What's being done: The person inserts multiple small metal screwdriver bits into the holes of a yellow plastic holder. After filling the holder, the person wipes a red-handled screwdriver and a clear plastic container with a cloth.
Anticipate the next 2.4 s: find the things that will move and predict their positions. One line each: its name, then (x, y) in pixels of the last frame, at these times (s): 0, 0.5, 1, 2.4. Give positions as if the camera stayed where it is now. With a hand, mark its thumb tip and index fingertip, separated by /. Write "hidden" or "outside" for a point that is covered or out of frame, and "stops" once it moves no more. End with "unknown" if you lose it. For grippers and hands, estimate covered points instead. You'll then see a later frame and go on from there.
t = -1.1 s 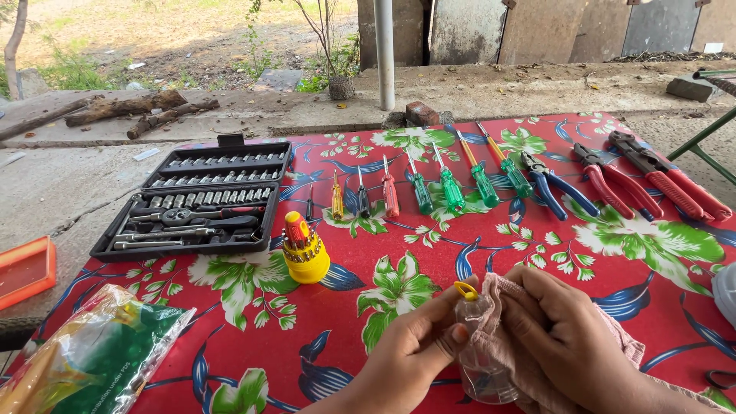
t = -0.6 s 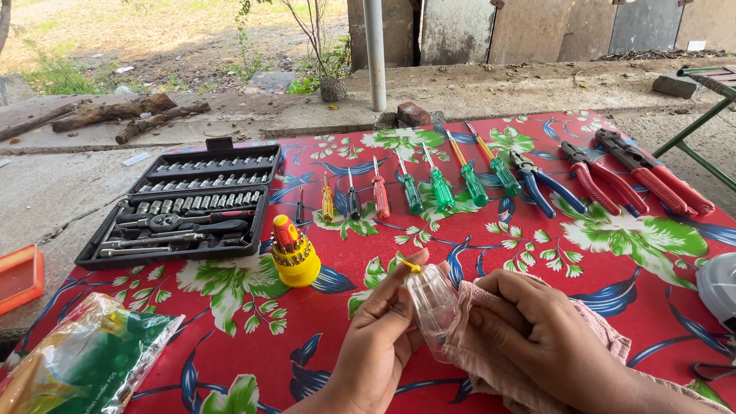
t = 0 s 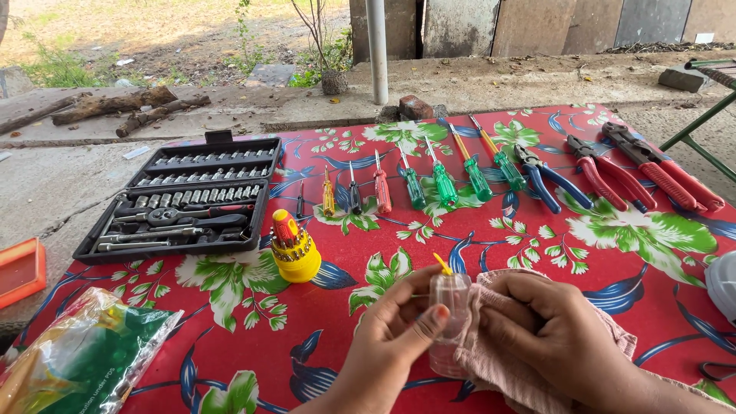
clear plastic container with yellow loop: (451, 322) (440, 310) (445, 316) (418, 288)
pink cloth: (523, 356) (519, 356) (521, 353) (518, 334)
left hand: (441, 312)/(443, 273) (416, 298)/(423, 267) (437, 307)/(442, 273) (404, 281)/(375, 233)
right hand: (481, 317)/(476, 296) (490, 310)/(479, 301) (483, 340)/(485, 324) (515, 305)/(513, 308)

